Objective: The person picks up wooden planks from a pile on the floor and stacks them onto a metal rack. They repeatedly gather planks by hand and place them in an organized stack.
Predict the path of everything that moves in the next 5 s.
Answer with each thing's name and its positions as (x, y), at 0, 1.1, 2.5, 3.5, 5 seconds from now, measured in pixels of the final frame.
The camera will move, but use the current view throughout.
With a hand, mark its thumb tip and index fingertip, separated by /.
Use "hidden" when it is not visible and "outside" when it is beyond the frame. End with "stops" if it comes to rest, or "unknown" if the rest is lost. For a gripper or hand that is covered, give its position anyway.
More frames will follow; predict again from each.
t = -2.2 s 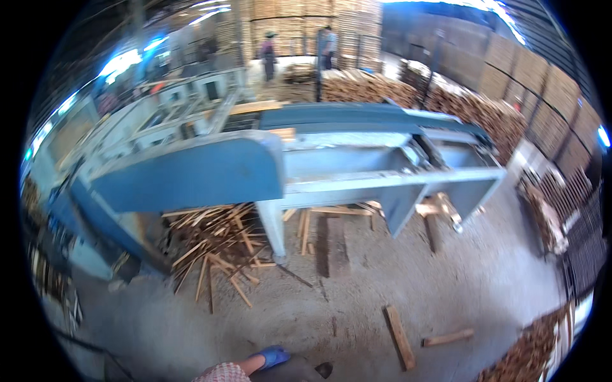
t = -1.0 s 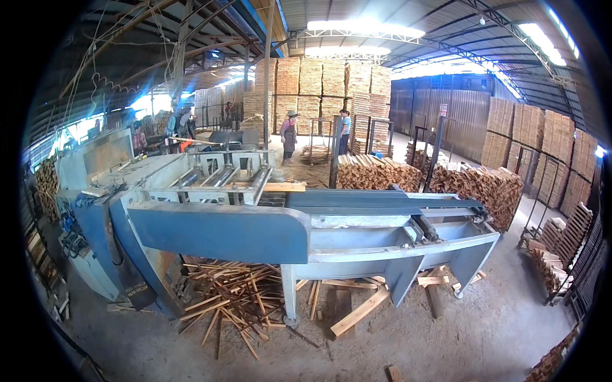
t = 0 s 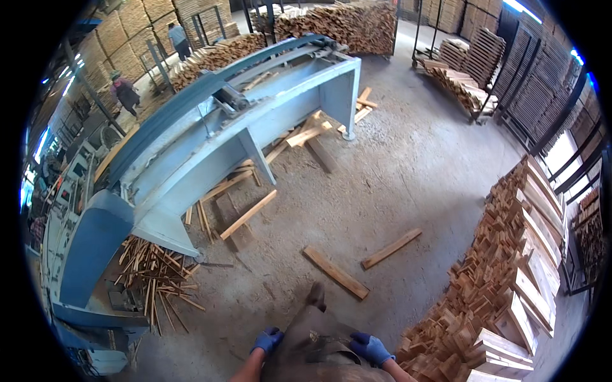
narrow wooden plank with a dark end: (392, 248) (392, 248) (387, 249) (400, 233) (405, 217)
wide light wooden plank: (336, 272) (336, 272) (326, 283) (395, 248) (409, 237)
left hand: (283, 334)/(280, 332) (344, 222)/(342, 227) (393, 255)/(406, 238) (408, 231)/(401, 240) (409, 211)/(400, 221)
right hand: (350, 344)/(352, 335) (423, 238)/(424, 241) (325, 266)/(319, 285) (397, 248)/(388, 244) (393, 222)/(395, 237)

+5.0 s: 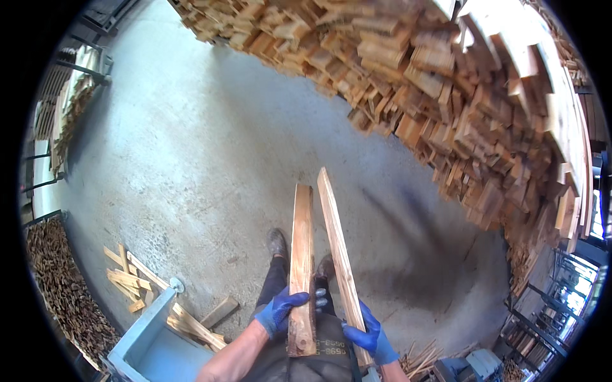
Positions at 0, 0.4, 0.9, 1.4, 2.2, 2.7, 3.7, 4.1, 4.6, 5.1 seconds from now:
narrow wooden plank with a dark end: (302, 270) (289, 260) (345, 274) (384, 290) (384, 284) (337, 279) (281, 238) (220, 228) (147, 226) (131, 229)
wide light wooden plank: (342, 265) (323, 293) (379, 298) (394, 301) (399, 326) (351, 327) (298, 289) (266, 246) (205, 193) outside
left hand: (308, 296)/(315, 283) (318, 304)/(323, 280) (365, 332)/(366, 301) (389, 351)/(376, 320) (374, 361)/(360, 330) (341, 370)/(328, 328) (300, 340)/(290, 297) (261, 321)/(251, 281) (185, 251)/(194, 232) (178, 248)/(192, 243)
right hand: (345, 329)/(354, 300) (344, 368)/(361, 345) (361, 378)/(385, 360) (385, 372)/(409, 346) (452, 270)/(476, 230) (326, 281)/(376, 185) (196, 137)/(210, 135) (342, 275)/(345, 267) (245, 314)/(251, 300) outside

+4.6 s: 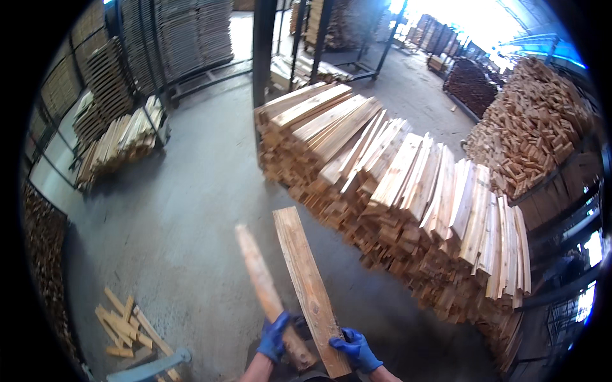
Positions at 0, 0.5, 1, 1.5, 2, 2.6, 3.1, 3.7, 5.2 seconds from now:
narrow wooden plank with a dark end: (271, 298) (238, 300) (244, 320) (187, 317) (233, 366) hidden hidden (332, 349) (252, 369)
wide light wooden plank: (309, 289) (393, 162) (377, 148) (377, 148) (377, 148) (388, 151) (394, 139) (336, 363) (247, 371)
left hand: (288, 316)/(285, 309) (260, 319)/(263, 320) (249, 320)/(254, 314) (212, 344)/(224, 328) (233, 350)/(246, 345) (252, 315)/(261, 314) (292, 297)/(296, 296) (332, 350)/(328, 336) (263, 365)/(256, 350)
right hand: (333, 339)/(332, 336) (398, 191)/(394, 194) (280, 324)/(275, 318) (265, 374)/(263, 366) (308, 316)/(309, 301) (363, 193)/(372, 167) (393, 139)/(386, 125) (383, 351)/(370, 367) (283, 333)/(262, 337)

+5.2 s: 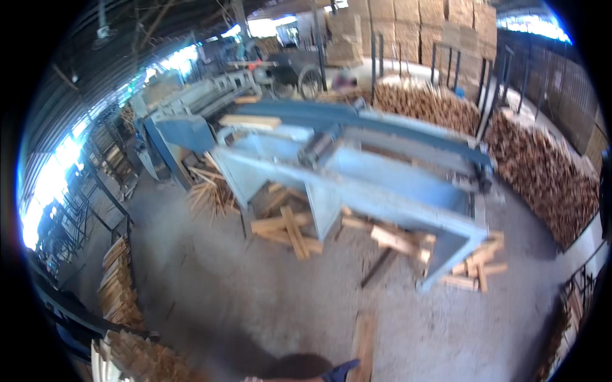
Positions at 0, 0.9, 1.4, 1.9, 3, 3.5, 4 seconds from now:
narrow wooden plank with a dark end: (361, 351) (432, 316) (469, 380) hidden (531, 224) (506, 184) (481, 154)
wide light wooden plank: (365, 346) (438, 317) (471, 380) hidden (531, 223) (506, 181) (482, 149)
left hand: (353, 362)/(363, 372) (432, 320)/(431, 326) (424, 301)/(423, 305) (497, 253)/(496, 257) (497, 219)/(493, 223) (490, 183)/(487, 188) (474, 171)/(473, 175)
right hand: outside (424, 371)/(421, 367) (468, 376)/(459, 380) (526, 287)/(521, 295) (531, 222)/(530, 228) (502, 169)/(501, 172) (492, 159)/(492, 163)

